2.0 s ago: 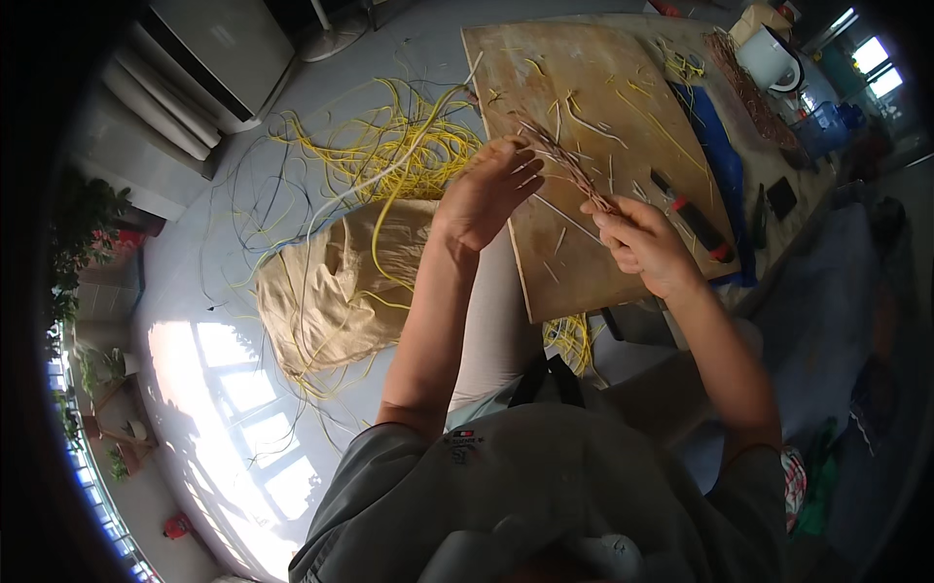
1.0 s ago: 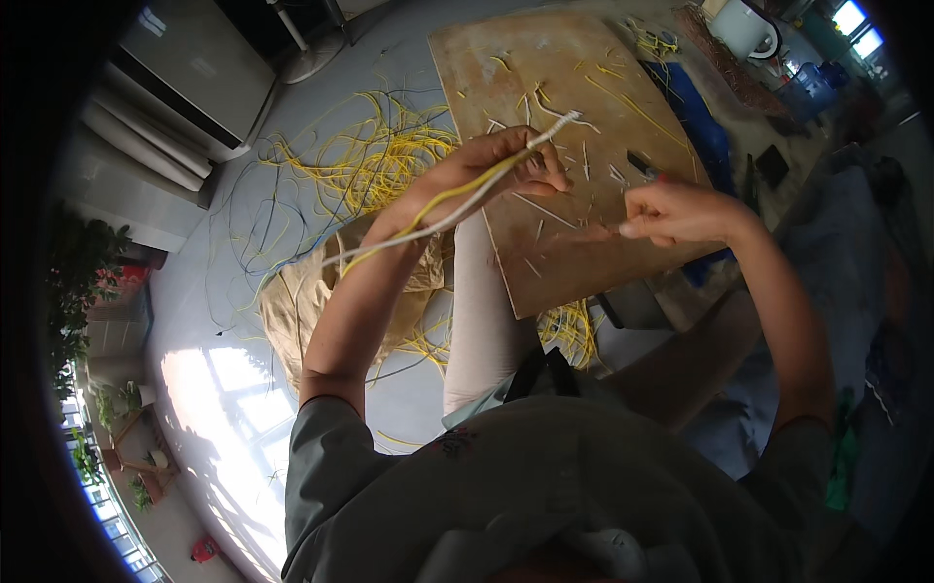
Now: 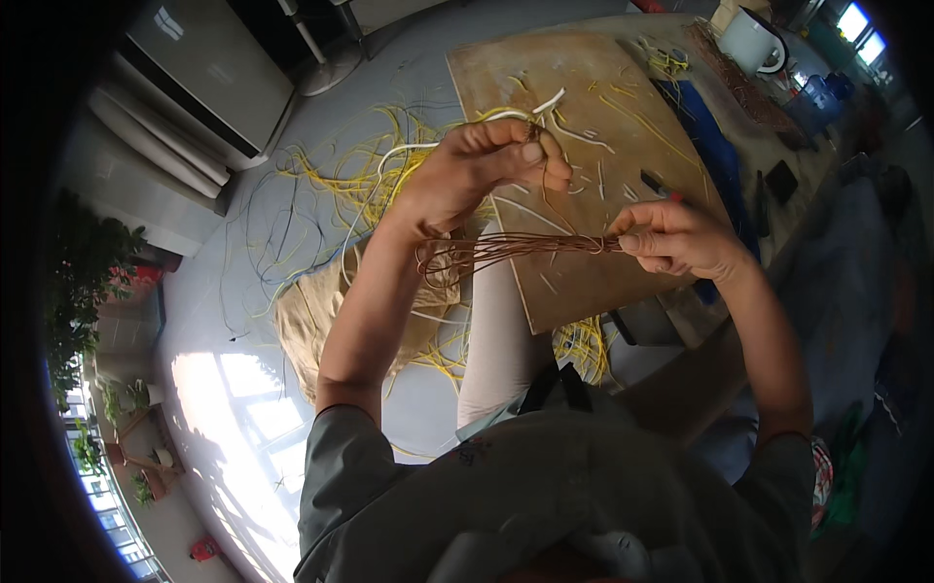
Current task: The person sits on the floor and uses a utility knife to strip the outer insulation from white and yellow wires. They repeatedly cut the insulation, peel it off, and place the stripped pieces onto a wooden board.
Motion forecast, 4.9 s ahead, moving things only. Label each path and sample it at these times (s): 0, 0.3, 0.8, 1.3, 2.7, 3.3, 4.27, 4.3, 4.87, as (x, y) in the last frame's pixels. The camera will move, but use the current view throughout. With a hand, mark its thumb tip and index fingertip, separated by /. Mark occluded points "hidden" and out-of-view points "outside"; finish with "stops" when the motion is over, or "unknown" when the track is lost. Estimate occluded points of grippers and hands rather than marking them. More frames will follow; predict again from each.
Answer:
looped copper wire bundle: (533, 245) (550, 117) (521, 176) (565, 136) (579, 131) (612, 158) (619, 182) (619, 189) (693, 281)
white and yellow wire pair: (430, 143) (433, 188) (397, 163) (436, 190) (421, 223) (422, 221) (411, 215) (411, 210) (484, 237)
left hand: (533, 149)/(550, 151) (534, 173)/(544, 152) (475, 133)/(501, 125) (508, 201)/(497, 178) (523, 169)/(524, 163) (553, 181)/(564, 164) (610, 189)/(613, 179) (612, 184)/(615, 175) (622, 207)/(620, 199)
right hand: (625, 241)/(615, 248) (635, 170)/(624, 177) (602, 253)/(563, 275) (586, 187)/(578, 202) (592, 184)/(577, 224) (605, 195)/(593, 201) (657, 200)/(643, 238) (655, 202)/(646, 236) (637, 252)/(657, 245)

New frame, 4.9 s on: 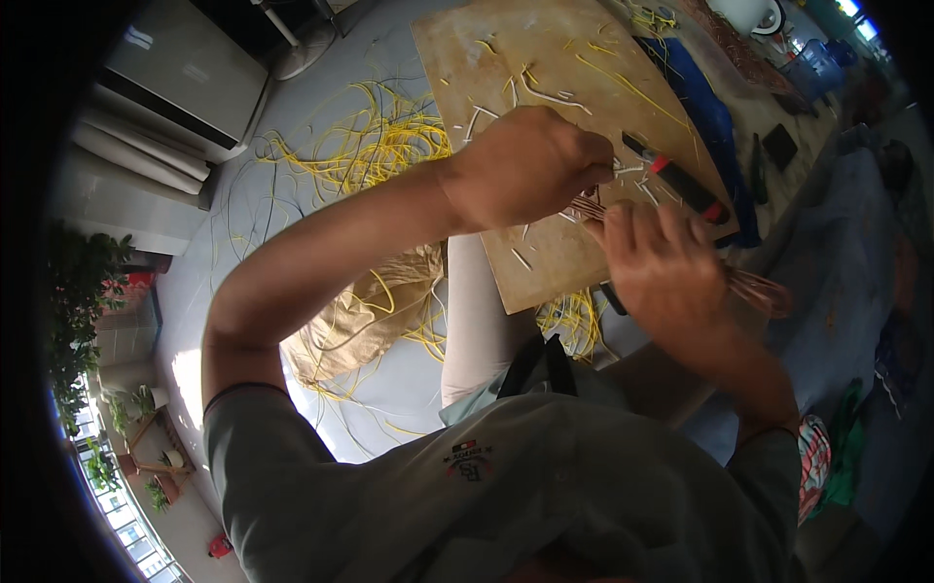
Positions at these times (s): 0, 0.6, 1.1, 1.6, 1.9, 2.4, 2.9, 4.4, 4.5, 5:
looped copper wire bundle: (679, 259) (655, 199) (566, 135) (509, 115) (493, 111) (457, 134) (457, 163) outside outside outside
white and yellow wire pair: (438, 219) (437, 212) (514, 159) (454, 193) (429, 170) (418, 215) (420, 220) (257, 169) (268, 176) (382, 187)
left hand: (594, 176)/(592, 166) (577, 143)/(575, 133) (518, 174)/(509, 151) (427, 228)/(440, 227) (391, 212)/(388, 206) (383, 254)/(385, 247) (422, 254)/(406, 223) (228, 279)/(248, 234) (270, 281)/(260, 236) (372, 285)/(370, 270)
right hand: (614, 227)/(636, 218) (607, 183)/(610, 168) (591, 154)/(597, 143) (555, 127)/(551, 110) (546, 126)/(537, 108) (519, 165)/(508, 138) (516, 184)/(499, 165) (584, 7)/outside outside (622, 1)/outside

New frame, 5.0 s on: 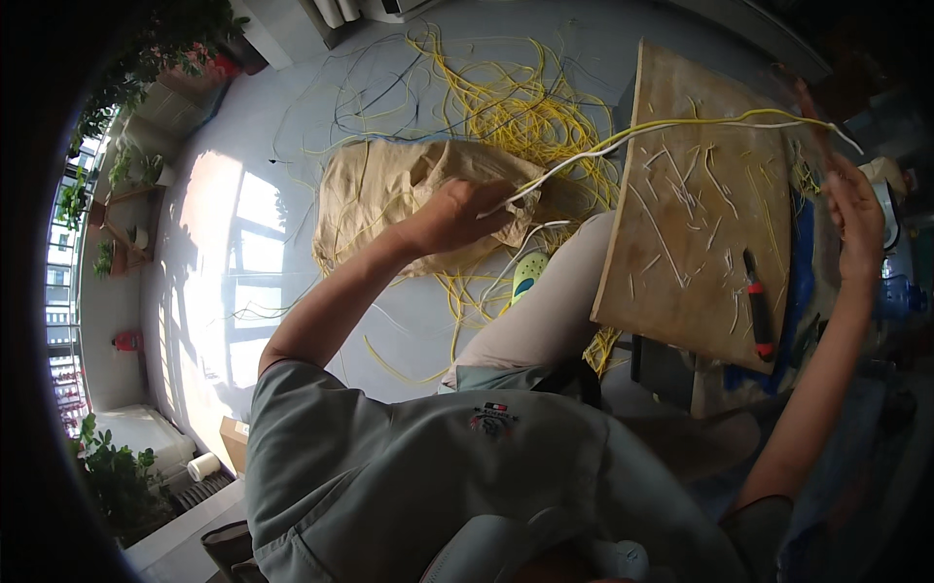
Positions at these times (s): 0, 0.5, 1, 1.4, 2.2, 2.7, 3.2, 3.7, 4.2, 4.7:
looped copper wire bundle: (810, 114) (815, 91) (817, 96) (781, 119) hidden hidden hidden hidden hidden hidden
white and yellow wire pair: (591, 152) (519, 106) (595, 144) (636, 169) (624, 135) (603, 117) (583, 148) (550, 186) (560, 222) (558, 185)
left hand: (510, 216)/(516, 202) (397, 186)/(434, 190) (462, 194)/(479, 165) (461, 247)/(460, 248) (692, 34)/(692, 56) (675, 1)/(681, 16) (599, 100)/(602, 110) (502, 224)/(504, 215) (440, 330)/(437, 329) (453, 286)/(435, 292)
right hand: (830, 178)/(830, 157) (848, 134)/(852, 120) (848, 139)/(845, 126) (806, 152)/(804, 140) (639, 123)/(644, 109) (608, 106)/(571, 100) (598, 132)/(590, 129) (574, 138)/(586, 136) (700, 79)/(684, 69) (771, 15)/(754, 11)

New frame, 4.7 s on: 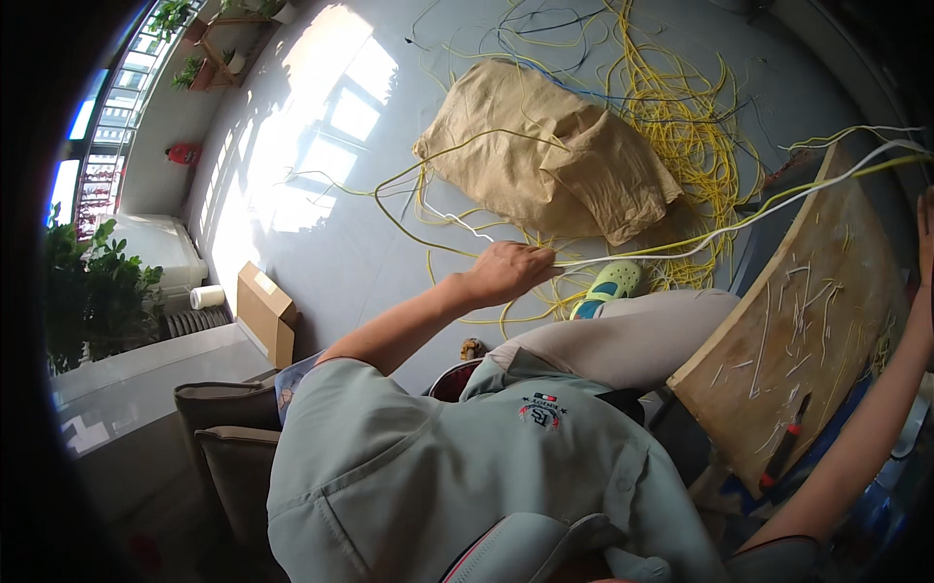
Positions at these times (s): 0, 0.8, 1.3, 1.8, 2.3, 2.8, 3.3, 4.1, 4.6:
white and yellow wire pair: (708, 239) (715, 308) (735, 318) (772, 306) (760, 308) (773, 286) (794, 313) (756, 254) (764, 295)
left hand: (555, 274)/(534, 269) (643, 338)/(633, 319) (632, 324)/(616, 306) (611, 265)/(609, 249) (596, 300)/(603, 286) (584, 233)/(580, 223) (643, 313)/(641, 297) (488, 219)/(493, 209) (522, 267)/(516, 258)

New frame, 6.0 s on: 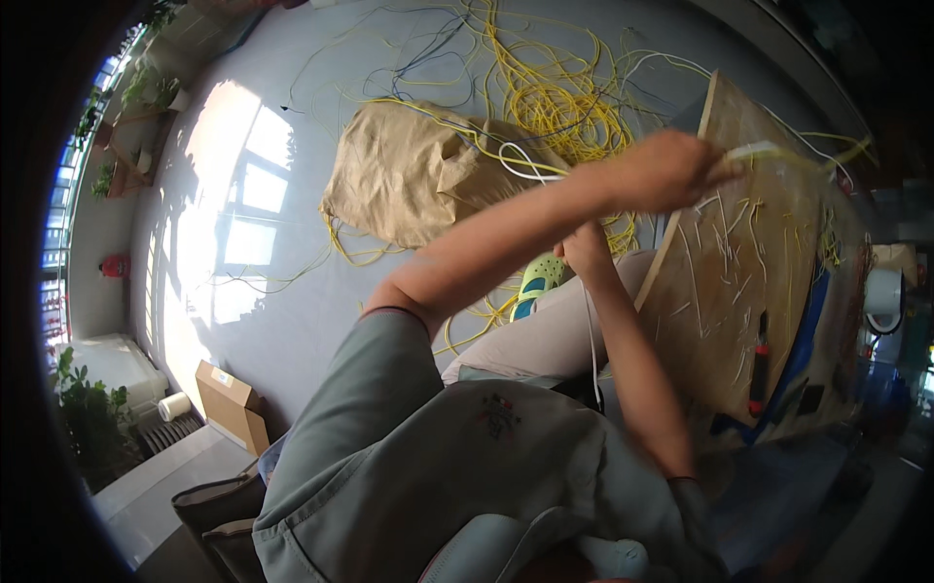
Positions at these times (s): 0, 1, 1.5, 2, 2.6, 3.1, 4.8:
white and yellow wire pair: (752, 152) (573, 101) (575, 132) (728, 159) (599, 193) (610, 198) hidden
thin dark wire: (423, 61) (423, 61) (423, 61) (423, 61) (423, 61) (385, 74) (345, 132)
left hand: (736, 170)/(703, 173) outside unknown
right hand: (552, 222)/(547, 204) (494, 234)/(497, 225) (564, 241)/(536, 223) (545, 127)/(552, 101) (574, 196)/(547, 200) (606, 199)/(580, 199) unknown

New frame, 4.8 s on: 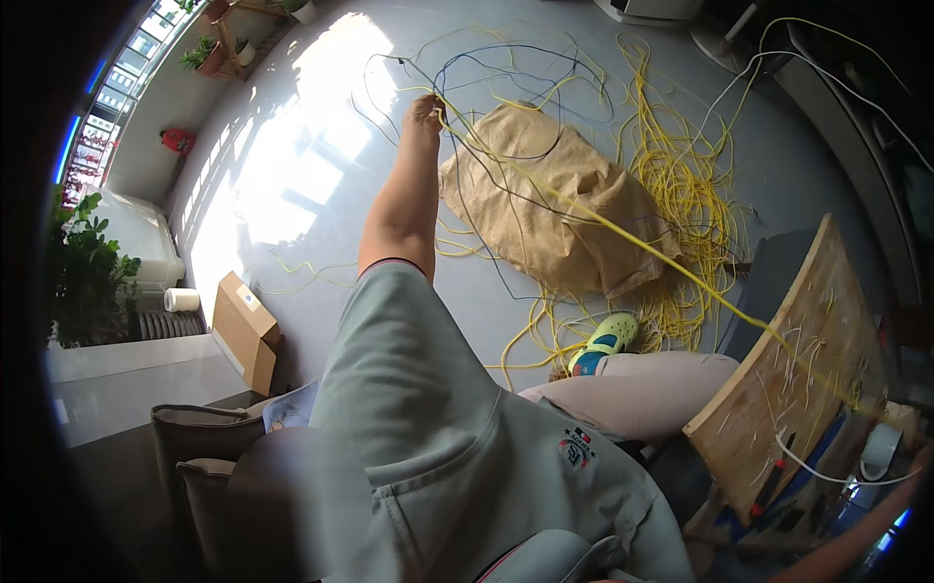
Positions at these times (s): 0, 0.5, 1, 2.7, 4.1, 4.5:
white and yellow wire pair: hidden (889, 397) (886, 422) (726, 542) (877, 466) (857, 451)
thin dark wire: (496, 117) (567, 120) stops
left hand: (434, 89)/(434, 93) (631, 160)/(643, 128) (627, 373)/(626, 372) (671, 240)/(667, 238) (584, 310)/(572, 306) (501, 301)/(491, 305)

